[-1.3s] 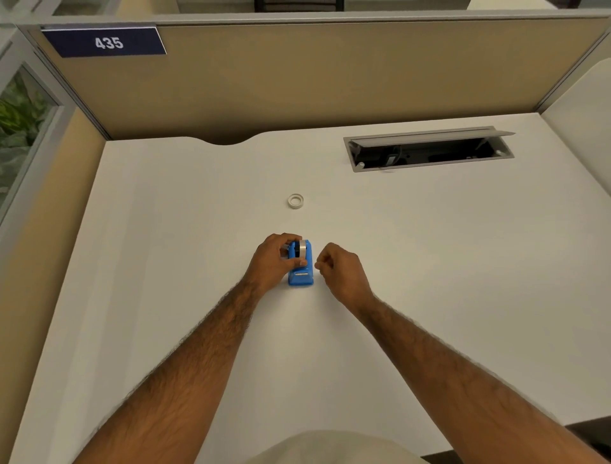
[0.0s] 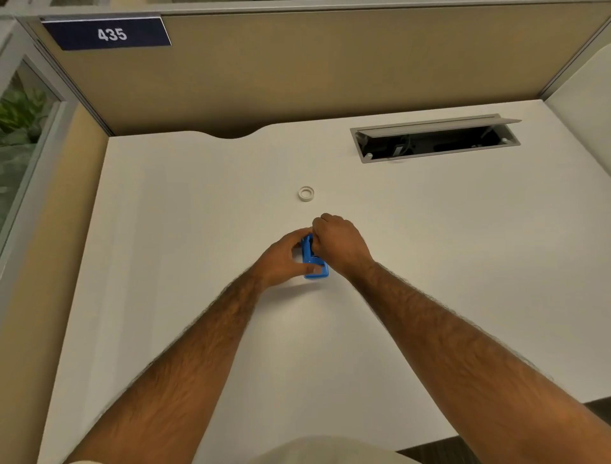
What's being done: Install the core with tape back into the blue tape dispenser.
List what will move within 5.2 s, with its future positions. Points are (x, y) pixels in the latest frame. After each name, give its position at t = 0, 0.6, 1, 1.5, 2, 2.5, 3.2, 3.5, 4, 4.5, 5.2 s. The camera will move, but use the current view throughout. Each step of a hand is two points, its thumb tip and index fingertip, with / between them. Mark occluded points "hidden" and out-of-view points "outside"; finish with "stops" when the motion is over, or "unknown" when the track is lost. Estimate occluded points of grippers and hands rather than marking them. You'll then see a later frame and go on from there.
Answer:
right hand: (317, 238)/(321, 238) (328, 254)/(324, 248) (328, 257)/(323, 259) (328, 257)/(320, 256) (319, 245)/(315, 249) (320, 253)/(314, 250) (320, 265)/(315, 265) (321, 269)/(316, 271) (323, 269)/(317, 274) (323, 270)/(316, 275) (326, 274)/(321, 277)

